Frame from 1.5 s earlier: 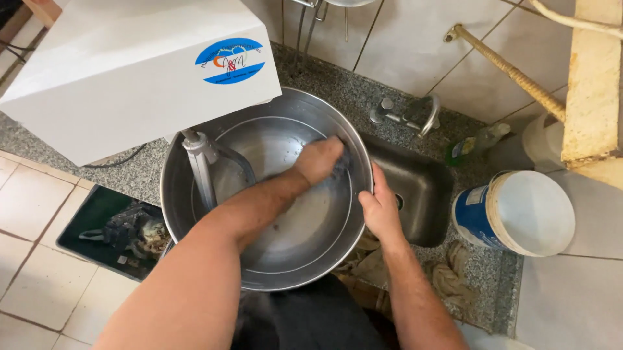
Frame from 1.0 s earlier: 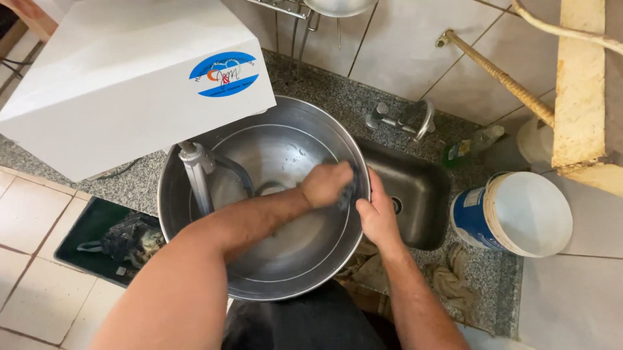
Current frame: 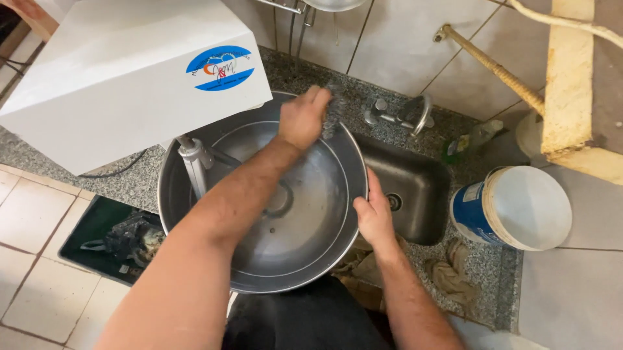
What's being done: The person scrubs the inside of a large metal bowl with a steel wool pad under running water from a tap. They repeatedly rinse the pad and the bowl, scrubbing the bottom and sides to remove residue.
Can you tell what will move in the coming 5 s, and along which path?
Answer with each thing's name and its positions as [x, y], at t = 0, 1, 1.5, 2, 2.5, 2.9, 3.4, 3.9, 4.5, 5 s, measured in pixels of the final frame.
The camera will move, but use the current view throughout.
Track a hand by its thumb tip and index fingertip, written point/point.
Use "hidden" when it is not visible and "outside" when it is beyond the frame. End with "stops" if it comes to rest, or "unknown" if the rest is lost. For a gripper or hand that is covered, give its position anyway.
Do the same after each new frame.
steel wool pad: [331, 115] [337, 195] [339, 151] [320, 124] [337, 139] [273, 113] [286, 108] [264, 127] [314, 149] [312, 150]
left hand: [329, 109]/[328, 107] [332, 186]/[329, 184] [337, 159]/[325, 142] [325, 132]/[318, 136] [333, 151]/[328, 146] [278, 116]/[265, 115] [292, 117]/[280, 114] [272, 129]/[261, 129] [311, 153]/[311, 151] [317, 158]/[315, 159]
right hand: [356, 203]/[362, 165] [352, 162]/[352, 134] [349, 164]/[348, 139] [352, 176]/[347, 149] [355, 179]/[349, 149] [354, 182]/[348, 149] [357, 186]/[353, 151] stops

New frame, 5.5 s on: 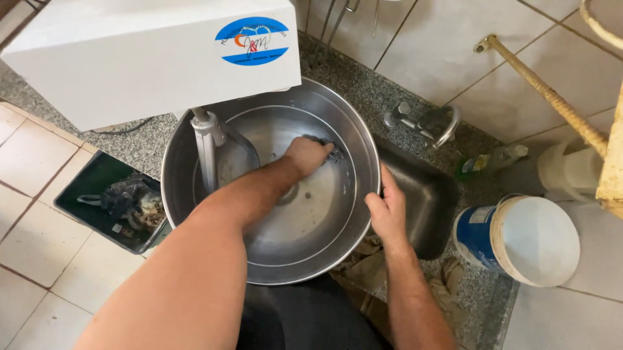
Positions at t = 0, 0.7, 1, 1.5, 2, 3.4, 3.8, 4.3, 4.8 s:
steel wool pad: [331, 151] [345, 195] [341, 207] [345, 182] [290, 131] [328, 128] [330, 134] [339, 140] [337, 145]
left hand: [336, 153]/[323, 161] [339, 192]/[340, 190] [336, 199]/[343, 196] [339, 185]/[339, 176] [293, 142]/[286, 143] [324, 135]/[317, 130] [326, 140]/[325, 134] [332, 145]/[327, 140] [331, 147]/[330, 142]
right hand: [369, 199]/[374, 159] [369, 199]/[377, 161] [370, 201]/[377, 162] [370, 202]/[376, 161] [362, 213]/[379, 172] [359, 236]/[374, 204] stops

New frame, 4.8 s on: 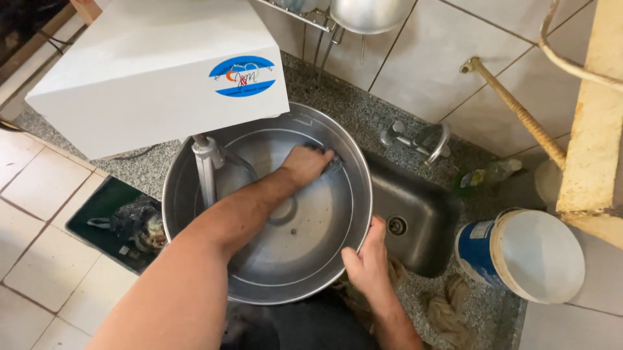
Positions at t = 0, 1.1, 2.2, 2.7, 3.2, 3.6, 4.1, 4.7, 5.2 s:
steel wool pad: [332, 160] [336, 156] [352, 164] [359, 182] [345, 149] [338, 139] [362, 171] [352, 220] [346, 155]
left hand: [326, 162]/[326, 157] [331, 164]/[322, 159] [345, 170]/[338, 167] [352, 185]/[346, 180] [345, 164]/[339, 160] [343, 159]/[334, 155] [356, 177]/[351, 172] [344, 224]/[343, 214] [344, 174]/[337, 173]
right hand: [350, 250]/[365, 218] [345, 258]/[366, 233] [359, 172]/[352, 155] [363, 170]/[351, 157] [363, 172]/[353, 159] [364, 170]/[351, 159] [372, 172]/[355, 163] [365, 168]/[355, 159] [373, 165]/[361, 157]

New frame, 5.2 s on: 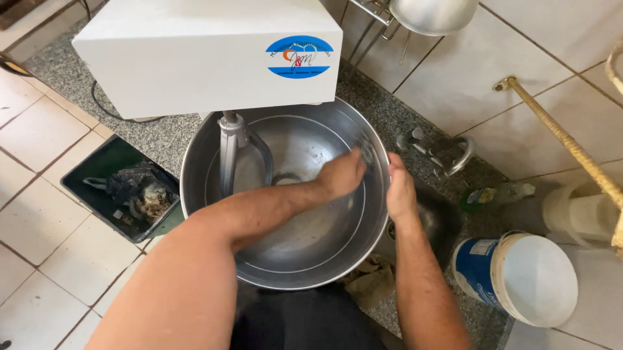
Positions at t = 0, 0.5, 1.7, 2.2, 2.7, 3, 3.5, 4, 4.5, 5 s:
steel wool pad: [366, 155] [326, 239] [339, 200] [349, 185] [317, 122] [367, 198] [359, 163] [361, 152] [341, 240] [342, 170]
left hand: [362, 173]/[354, 171] [308, 245]/[310, 233] [335, 202]/[330, 202] [338, 190]/[332, 188] [323, 131]/[315, 134] [358, 192]/[353, 188] [355, 166]/[347, 164] [356, 162]/[345, 160] [340, 230]/[335, 223] [337, 177]/[332, 177]
right hand: [395, 169]/[383, 159] [385, 215]/[390, 194] [385, 199]/[390, 168] [386, 195]/[389, 163] [386, 191]/[387, 159] [385, 194]/[388, 162] [385, 196]/[389, 165] [385, 196]/[391, 165] [385, 197]/[391, 165] [385, 189]/[390, 158]

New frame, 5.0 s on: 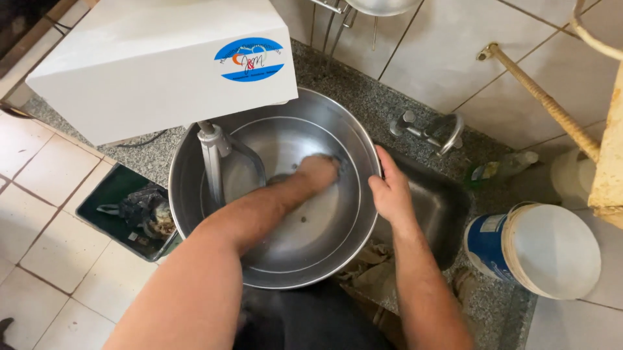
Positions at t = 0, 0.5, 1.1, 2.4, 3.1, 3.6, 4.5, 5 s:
steel wool pad: [335, 164] [285, 134] [319, 161] [309, 174] [314, 191] [310, 172] [319, 198] [313, 186]
left hand: [330, 172]/[326, 173] [291, 144]/[287, 149] [312, 190]/[308, 188] [315, 164]/[308, 171] [307, 177]/[300, 179] [310, 171]/[303, 173] [311, 187]/[305, 187] [310, 174]/[302, 175]
right hand: [374, 178]/[374, 146] [357, 195]/[387, 167] [371, 199]/[378, 163] [378, 192]/[379, 157] [377, 189]/[378, 155] [377, 189]/[379, 154] [377, 185]/[376, 152] [376, 183]/[376, 149]

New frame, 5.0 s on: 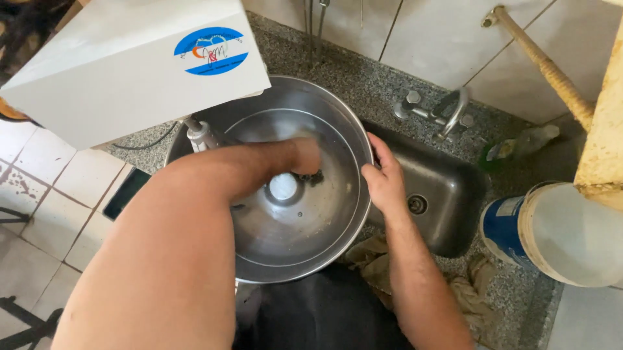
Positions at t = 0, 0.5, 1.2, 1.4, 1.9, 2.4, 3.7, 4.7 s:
steel wool pad: [312, 177] [299, 169] [331, 175] [335, 182] [327, 229] [339, 216] [331, 222] [328, 223]
left hand: [309, 165]/[301, 166] [298, 157]/[290, 160] [322, 177]/[318, 179] [322, 185]/[318, 186] [326, 215]/[321, 214] [335, 209]/[333, 208] [321, 224]/[317, 220] [317, 219]/[313, 216]
right hand: [367, 171]/[365, 134] [368, 177]/[367, 139] [368, 177]/[366, 140] [366, 181]/[366, 143] [364, 174]/[364, 138] [358, 141]/[348, 112] [364, 181]/[380, 141] [359, 179]/[368, 152]

